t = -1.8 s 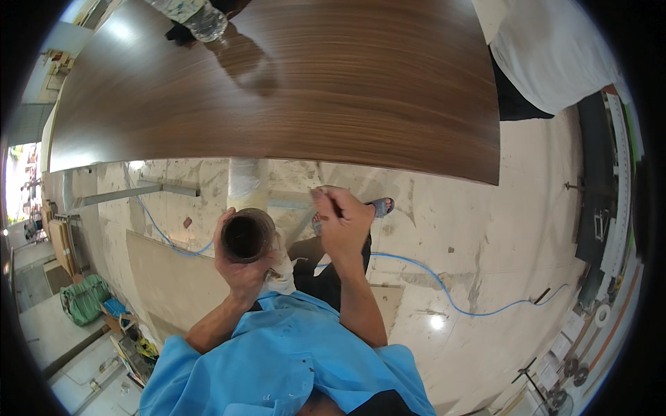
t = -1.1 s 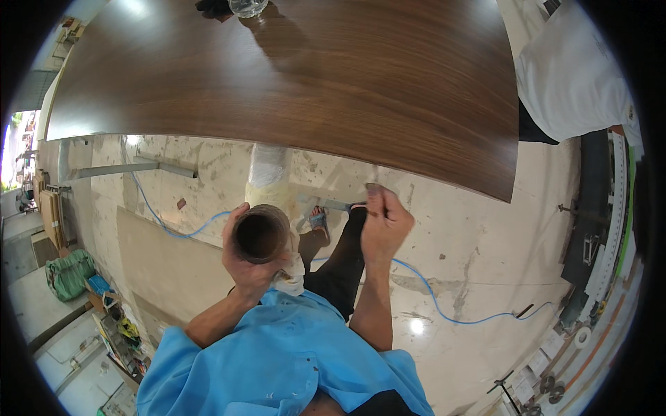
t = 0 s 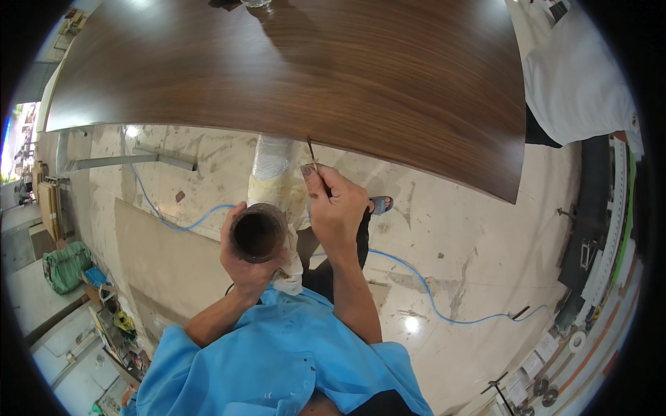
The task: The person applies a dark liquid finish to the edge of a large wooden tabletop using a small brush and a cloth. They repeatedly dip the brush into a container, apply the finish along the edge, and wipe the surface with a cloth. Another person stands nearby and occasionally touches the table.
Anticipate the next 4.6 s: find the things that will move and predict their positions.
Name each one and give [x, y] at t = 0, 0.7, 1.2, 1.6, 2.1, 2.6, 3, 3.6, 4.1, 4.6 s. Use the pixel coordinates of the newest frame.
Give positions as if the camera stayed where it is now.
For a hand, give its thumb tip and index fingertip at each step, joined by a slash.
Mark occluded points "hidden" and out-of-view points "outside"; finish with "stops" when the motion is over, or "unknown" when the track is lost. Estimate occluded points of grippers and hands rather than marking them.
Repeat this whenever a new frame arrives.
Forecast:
jar of dark stain: [258, 232] [268, 228] [316, 229] [370, 224] [394, 224] [392, 223] [397, 220] [390, 218] [468, 226] [505, 226]
small thin brush: [313, 159] [419, 188] [481, 210] [479, 219] [471, 207] [470, 205] [469, 205] [469, 209] [544, 205] [557, 215]
white cloth rag: [289, 272] [298, 272] [339, 277] [389, 271] [403, 270] [401, 269] [404, 269] [400, 268] [474, 271] [505, 265]
left hand: [293, 255]/[235, 205] [299, 261]/[247, 195] [345, 262]/[295, 191] [400, 265]/[337, 183] [424, 267]/[363, 181] [424, 265]/[359, 179] [427, 262]/[364, 178] [419, 259]/[359, 176] [476, 247]/[469, 196] [517, 238]/[497, 208]
right hand: [312, 173]/[314, 171] [413, 198]/[414, 195] [478, 215]/[473, 213] [476, 228]/[467, 216] [469, 215]/[466, 208] [463, 213]/[462, 208] [466, 214]/[467, 209] [466, 219]/[466, 212] [542, 222]/[538, 210] [560, 219]/[563, 217]

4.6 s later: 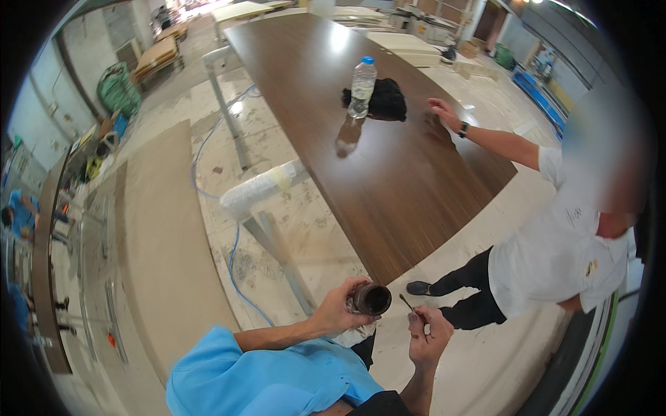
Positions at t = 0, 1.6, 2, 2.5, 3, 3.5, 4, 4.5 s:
jar of dark stain: [368, 300] [415, 303] [397, 314] [387, 319] [383, 322] [377, 323] [369, 326] [360, 328]
small thin brush: [410, 307] [453, 299] [443, 265] [429, 261] [415, 271] [417, 271] [407, 278] [388, 293]
white cloth rag: [352, 331] [433, 327] [420, 334] [413, 339] [409, 341] [404, 340] [397, 342] [388, 343]
left hand: [373, 319]/[369, 281] [423, 309]/[398, 293] [413, 317]/[379, 304] [403, 321]/[368, 310] [399, 324]/[364, 313] [393, 324]/[357, 315] [386, 326]/[348, 320] [377, 328]/[339, 324]
right hand: [412, 314]/[415, 312] [465, 298]/[466, 295] [445, 275]/[444, 273] [432, 267]/[431, 264] [421, 274]/[419, 273] [418, 278]/[417, 277] [403, 288]/[404, 288] [389, 300]/[390, 300]

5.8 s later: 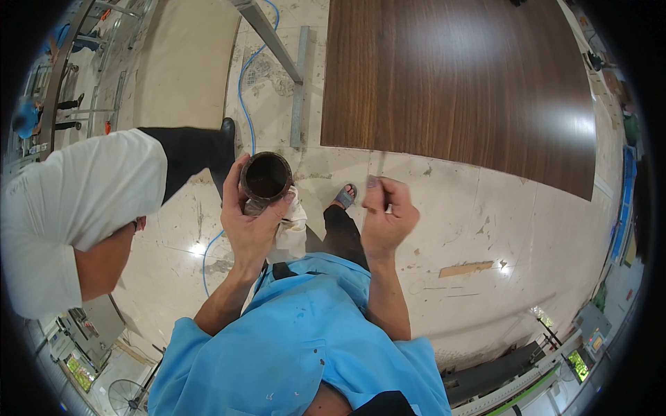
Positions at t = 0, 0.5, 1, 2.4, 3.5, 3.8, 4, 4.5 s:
small thin brush: [380, 172] [344, 167] [357, 167] [359, 169] [417, 173] [423, 174] [403, 173] [436, 176]
right hand: [371, 179]/[370, 184] [344, 179]/[347, 180] [360, 178]/[363, 182] [354, 178]/[355, 179] [408, 178]/[402, 185] [410, 177]/[409, 186] [398, 180]/[400, 190] [428, 180]/[428, 193]

